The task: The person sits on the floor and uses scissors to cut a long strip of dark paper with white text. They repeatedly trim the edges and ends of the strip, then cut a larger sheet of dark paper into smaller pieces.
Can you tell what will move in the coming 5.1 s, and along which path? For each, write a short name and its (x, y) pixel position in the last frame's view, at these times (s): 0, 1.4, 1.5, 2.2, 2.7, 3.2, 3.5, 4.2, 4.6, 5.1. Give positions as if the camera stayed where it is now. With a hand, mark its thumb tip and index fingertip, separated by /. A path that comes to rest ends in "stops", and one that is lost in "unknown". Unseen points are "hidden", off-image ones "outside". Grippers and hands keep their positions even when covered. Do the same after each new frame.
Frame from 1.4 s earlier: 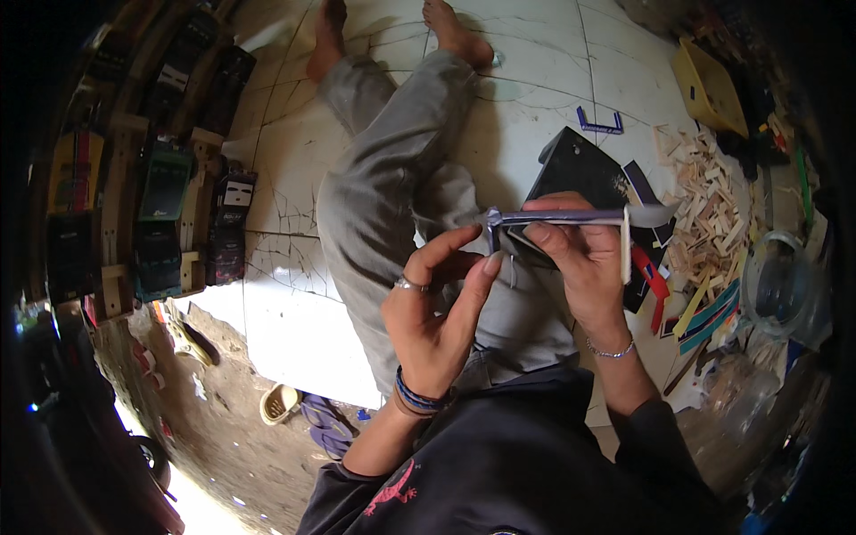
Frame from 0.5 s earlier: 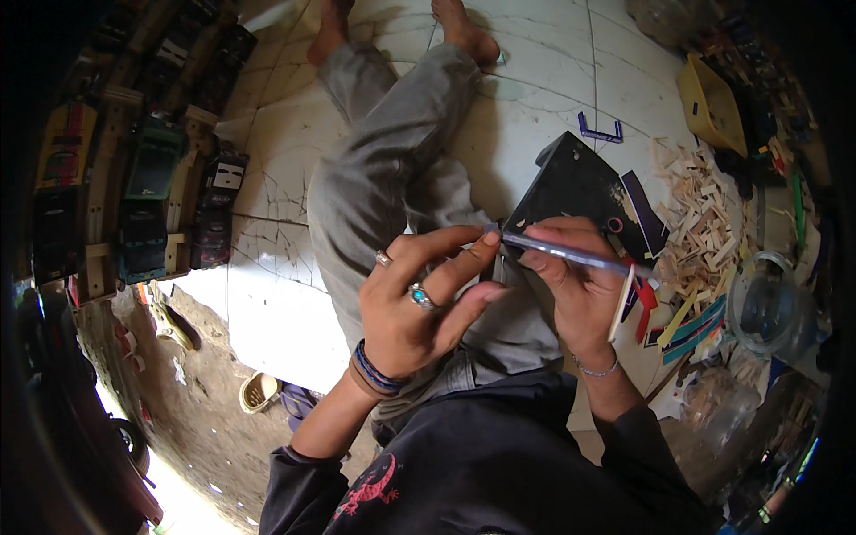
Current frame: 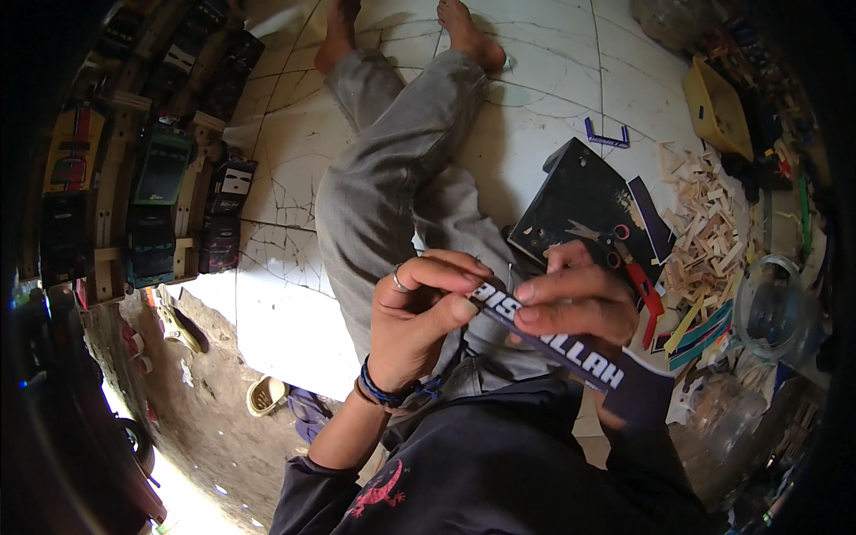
wooden frame with dark BISMILLAH paper strip: (555, 341) (477, 309) (475, 309) (471, 291) (482, 281) (472, 274) (483, 269) (468, 287) (465, 302) (484, 300)
scissors with black and pink handles: (602, 237) (602, 237) (602, 237) (602, 237) (602, 237) (605, 238) (602, 237) (560, 295) (508, 310) (508, 325)
left hand: (467, 311)/(462, 287) (470, 359)/(419, 240) (469, 356)/(415, 236) (483, 350)/(395, 250) (480, 357)/(399, 257) (457, 350)/(395, 277) (453, 352)/(398, 279) (438, 364)/(364, 284) (415, 372)/(340, 293) (426, 363)/(357, 287)
right hand: (524, 342)/(518, 324) (494, 348)/(493, 324) (494, 343)/(495, 320) (488, 334)/(497, 309) (500, 332)/(496, 315) (618, 263)/(627, 237) (618, 259)/(627, 243) (563, 325)/(576, 287) (534, 318)/(554, 262) (526, 348)/(565, 282)

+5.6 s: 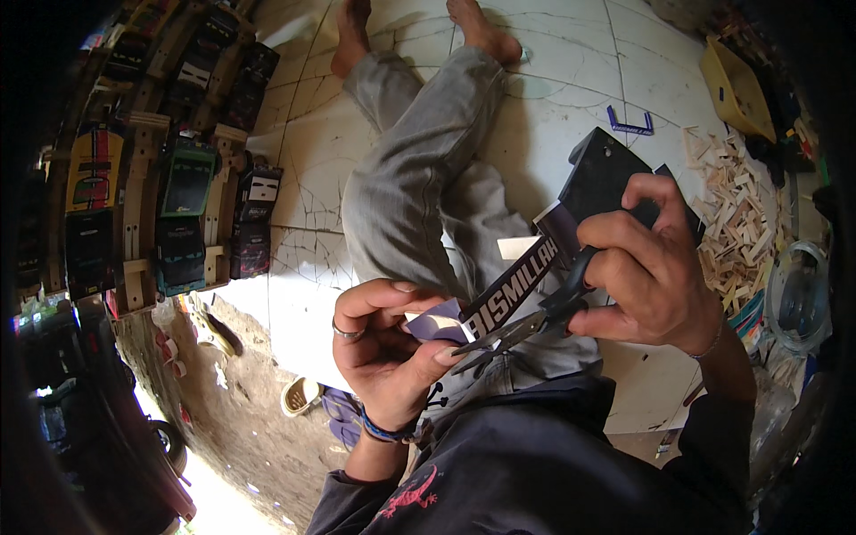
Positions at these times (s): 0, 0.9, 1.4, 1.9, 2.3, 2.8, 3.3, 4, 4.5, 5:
wooden frame with dark BISMILLAH paper strip: (508, 294) (508, 299) (490, 302) (513, 342) (489, 329) (478, 334) (487, 292) (477, 300) (485, 276) (489, 287)
scissors with black and pink handles: (538, 322) (657, 194) (638, 215) (631, 212) stops
left hand: (458, 366)/(382, 289) (450, 335)/(399, 272) (394, 300)/(391, 246) (435, 342)/(423, 238) (407, 363)/(374, 266) (443, 355)/(428, 323) (425, 304)/(402, 243) (450, 317)/(352, 249) (482, 319)/(396, 252) (478, 329)/(437, 292)
right hand: (569, 335)/(603, 280) (633, 196)/(663, 173) (656, 239)/(660, 228) (524, 378)/(523, 319) (490, 376)/(513, 322) (480, 390)/(492, 341) (485, 336)/(503, 301) (483, 343)/(490, 307) (491, 319)/(494, 292) (544, 294)/(521, 250)

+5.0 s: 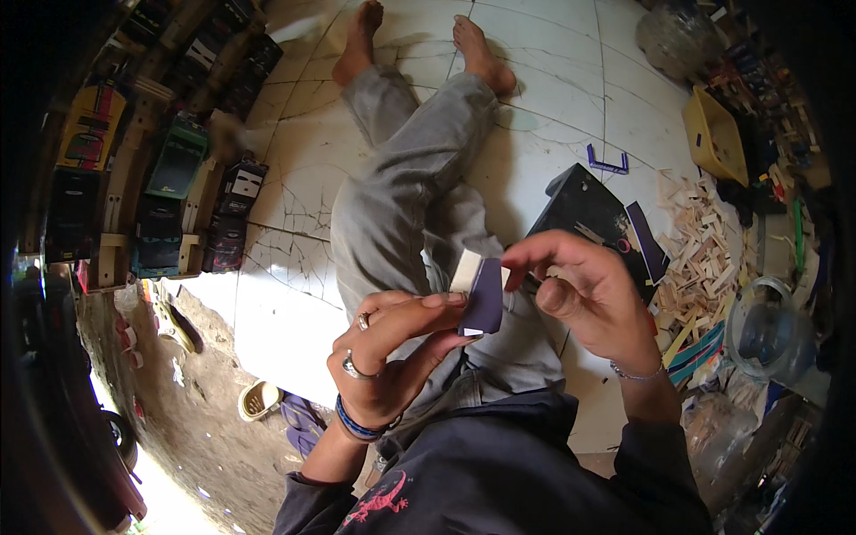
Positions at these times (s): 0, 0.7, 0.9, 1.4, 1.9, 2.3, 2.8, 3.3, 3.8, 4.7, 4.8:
wooden frame with dark BISMILLAH paper strip: (479, 294) (453, 366) (462, 376) (470, 371) (474, 379) (474, 378) (484, 351) (475, 325) (481, 315) (501, 320) (502, 321)
scissors with black and pink handles: (602, 242) (602, 242) (602, 242) (602, 242) (602, 242) (602, 242) (602, 242) (602, 242) (605, 242) (543, 321) (541, 321)
left hand: (461, 335)/(433, 295) (459, 335)/(435, 280) (466, 331)/(445, 282) (468, 315)/(461, 282) (473, 322)/(463, 285) (471, 322)/(466, 288) (479, 316)/(478, 286) (450, 287)/(454, 267) (453, 286)/(457, 259) (476, 306)/(469, 276) (477, 306)/(473, 275)
right hand: (533, 301)/(508, 264) (505, 330)/(480, 305) (506, 336)/(483, 308) (511, 316)/(495, 298) (512, 319)/(505, 306) (514, 324)/(510, 317) (512, 294)/(511, 274) (637, 274)/(641, 265) (618, 257)/(625, 245) (564, 369)/(579, 335) (564, 373)/(578, 336)

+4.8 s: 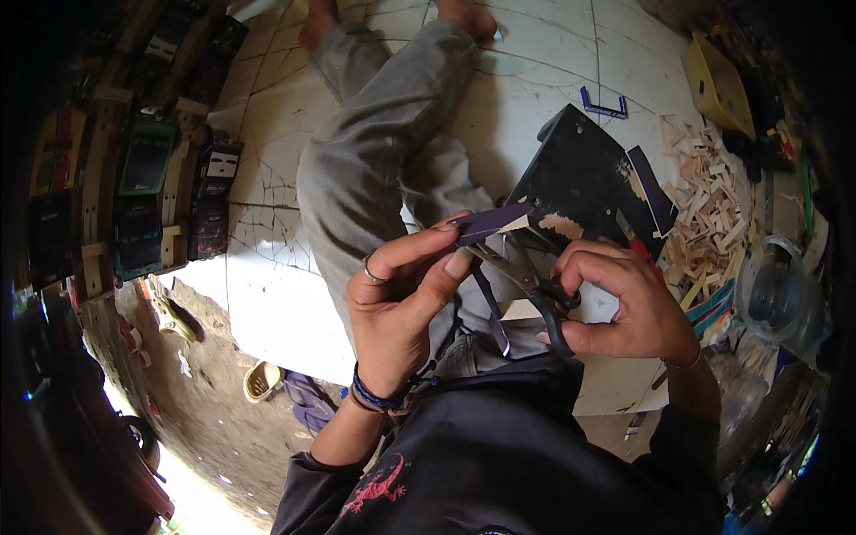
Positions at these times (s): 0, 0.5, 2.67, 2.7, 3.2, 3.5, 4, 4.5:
wooden frame with dark BISMILLAH paper strip: (486, 285) (488, 285) (473, 279) (472, 278) (470, 268) (479, 257) (470, 241) (446, 211)
scissors with black and pink handles: (532, 284) (539, 287) hidden hidden (599, 215) stops
left hand: (456, 269)/(447, 234) (465, 271)/(458, 233) (470, 255)/(453, 220) (466, 251)/(448, 217) (460, 256)/(438, 218) (471, 270)/(454, 239) (453, 278)/(426, 261) (465, 291)/(446, 261)
right hand: (564, 341)/(578, 298) (579, 342)/(599, 309) (524, 246)/(511, 217) (525, 247)/(513, 217) (498, 265)/(486, 237) (504, 259)/(494, 240) (516, 269)/(487, 245) (489, 265)/(488, 249)

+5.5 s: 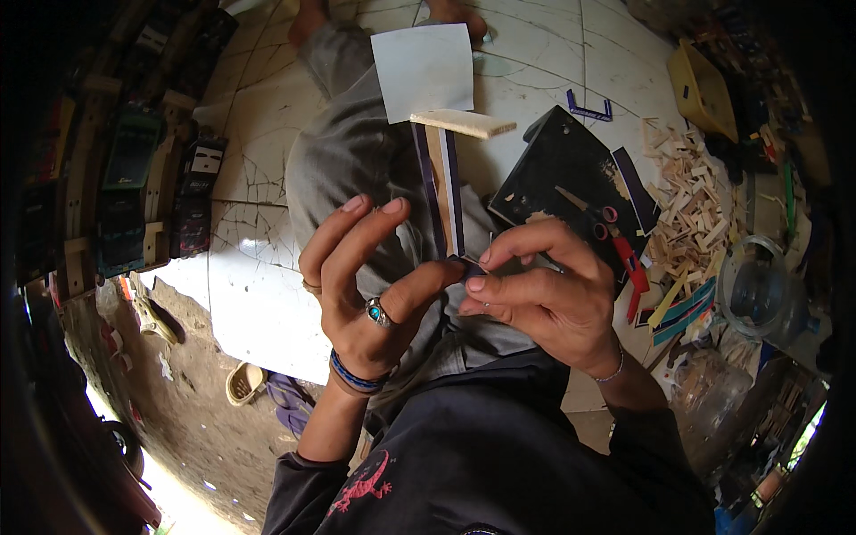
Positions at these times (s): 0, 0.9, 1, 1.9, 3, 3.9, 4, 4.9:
wooden frame with dark BISMILLAH paper strip: (441, 194) (445, 202) (443, 205) (454, 214) (463, 222) (453, 195) (454, 192) (444, 205)
left hand: (448, 277)/(445, 269) (438, 295)/(423, 203) (446, 291)/(435, 218) (439, 294)/(421, 205) (468, 281)/(460, 248) (480, 285)/(494, 268) (480, 285)/(492, 262) (423, 187)/(427, 172)
right hand: (470, 310)/(477, 288) (475, 325)/(475, 307) (472, 329)/(473, 309) (449, 347)/(472, 292) (492, 274)/(507, 252) (515, 282)/(526, 257) (523, 279)/(532, 254) (501, 301)/(487, 284)

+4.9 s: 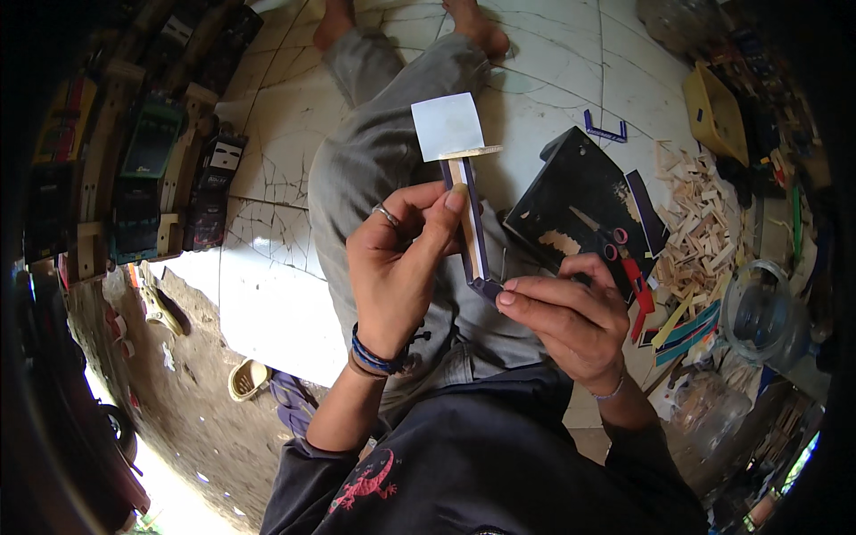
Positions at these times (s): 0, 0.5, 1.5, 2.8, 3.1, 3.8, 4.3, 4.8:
wooden frame with dark BISMILLAH paper strip: (465, 221) (465, 205) (491, 257) (516, 296) (502, 308) (495, 262) (496, 218) (470, 206)
left hand: (447, 202)/(450, 187) (470, 252)/(474, 224) (471, 269)/(473, 254) (489, 291)/(495, 254) (480, 295)/(482, 266) (471, 279)/(442, 237) (475, 320)/(441, 210) (481, 298)/(415, 202)
right hand: (514, 315)/(503, 298) (521, 312)/(509, 294) (564, 303)/(545, 230) (540, 308)/(529, 292) (532, 352)/(513, 314) (507, 314)/(495, 332) (504, 302)/(491, 327) (492, 303)/(504, 264)

